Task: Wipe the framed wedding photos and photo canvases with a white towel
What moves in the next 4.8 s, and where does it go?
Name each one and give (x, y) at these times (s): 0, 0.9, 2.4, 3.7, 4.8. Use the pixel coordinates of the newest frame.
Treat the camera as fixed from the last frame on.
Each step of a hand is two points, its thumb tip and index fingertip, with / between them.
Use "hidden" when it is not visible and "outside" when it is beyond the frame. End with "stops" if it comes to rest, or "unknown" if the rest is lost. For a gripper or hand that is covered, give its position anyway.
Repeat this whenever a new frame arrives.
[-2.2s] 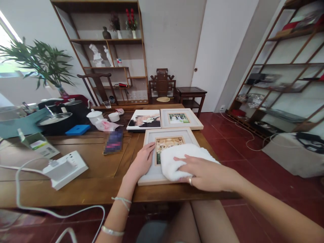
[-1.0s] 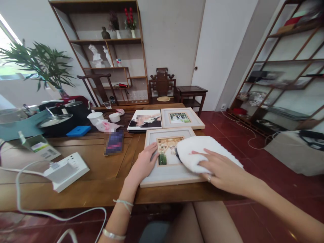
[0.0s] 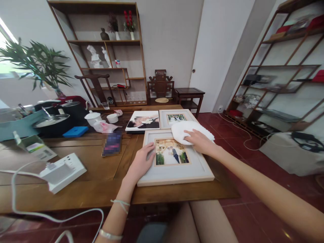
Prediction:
white folded towel: (191, 132) (194, 142) (195, 159) (182, 136) (176, 137)
right hand: (196, 142)/(184, 141) (188, 155)/(180, 148) (186, 179)/(178, 175) (176, 150)/(168, 144) (174, 151)/(164, 147)

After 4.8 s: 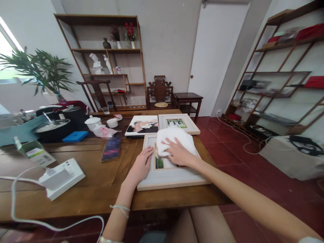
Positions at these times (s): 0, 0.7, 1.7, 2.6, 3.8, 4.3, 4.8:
white folded towel: (175, 142) (175, 164) (186, 151) (169, 157) (188, 135) (186, 139) (183, 157)
left hand: (151, 156)/(157, 150) (150, 155)/(156, 150) (152, 156)/(157, 152) (151, 151)/(153, 143) (155, 157)/(159, 152) (155, 157)/(158, 153) (155, 157)/(157, 149)
right hand: (173, 156)/(164, 152) (169, 186)/(161, 183) (185, 167)/(176, 168) (164, 177)/(155, 174) (189, 142)/(178, 142) (185, 153)/(177, 151) (181, 177)/(175, 172)

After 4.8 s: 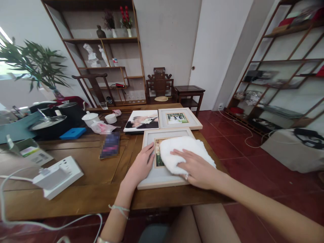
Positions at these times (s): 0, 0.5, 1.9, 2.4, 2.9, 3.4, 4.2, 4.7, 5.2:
white folded towel: (185, 153) (185, 140) (190, 159) (185, 134) (183, 161) (175, 140) (177, 132) (181, 161) (179, 134)
right hand: (183, 174)/(176, 169) (172, 152)/(172, 151) (182, 172)/(178, 170) (181, 147)/(172, 145) (174, 180)/(171, 179) (176, 153)/(167, 153) (176, 144)/(165, 140) (184, 181)/(169, 181) (177, 148)/(166, 143)

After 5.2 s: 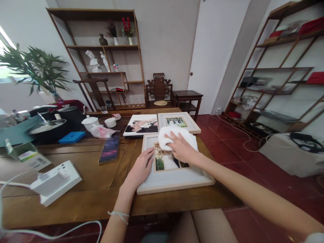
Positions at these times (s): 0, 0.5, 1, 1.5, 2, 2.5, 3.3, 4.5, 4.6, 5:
white folded towel: (178, 138) (173, 164) (197, 155) (162, 138) (193, 135) (185, 135) (190, 138) (182, 142) (184, 154) (187, 167)
left hand: (154, 157)/(158, 151) (153, 153)/(155, 144) (156, 158)/(158, 151) (156, 158)/(161, 154) (156, 158)/(159, 151) stops
right hand: (177, 152)/(165, 147) (168, 181)/(157, 181) (196, 161)/(190, 159) (165, 148)/(154, 148) (197, 142)/(187, 143) (182, 151)/(175, 149) (182, 148)/(176, 142) (178, 155)/(169, 155) (181, 169)/(172, 172) (180, 183)/(171, 178)

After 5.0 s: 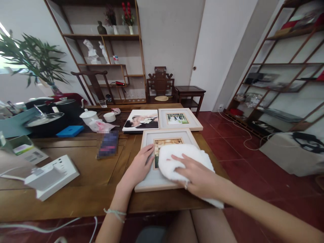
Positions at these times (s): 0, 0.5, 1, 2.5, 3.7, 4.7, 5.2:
white folded towel: (187, 166) (180, 137) (183, 170) (172, 138) (163, 131) (190, 132) (204, 166)
right hand: (179, 182)/(171, 176) (173, 148)/(165, 146) (178, 190)/(168, 184) (163, 148)/(155, 142) (163, 140)/(154, 142) (190, 144)/(181, 142) (208, 182)/(194, 182)

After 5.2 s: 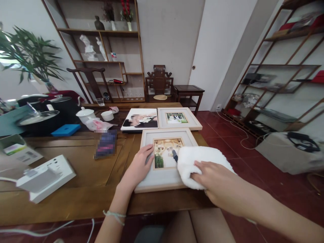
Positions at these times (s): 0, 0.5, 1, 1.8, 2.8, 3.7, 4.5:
white folded towel: (204, 166) (191, 134) (195, 171) (193, 168) (169, 169) (156, 131) (189, 128)
left hand: (154, 155)/(157, 148) (154, 155)/(157, 148) (155, 155)/(156, 148) (154, 155)/(156, 148) (147, 147)/(152, 143) (156, 155)/(160, 151) (154, 155)/(157, 149)
right hand: (209, 182)/(195, 182) (191, 147)/(180, 143) (191, 192)/(177, 187) (187, 190)/(176, 186) (155, 197)/(153, 187) (151, 140)/(144, 137) (190, 137)/(180, 134)

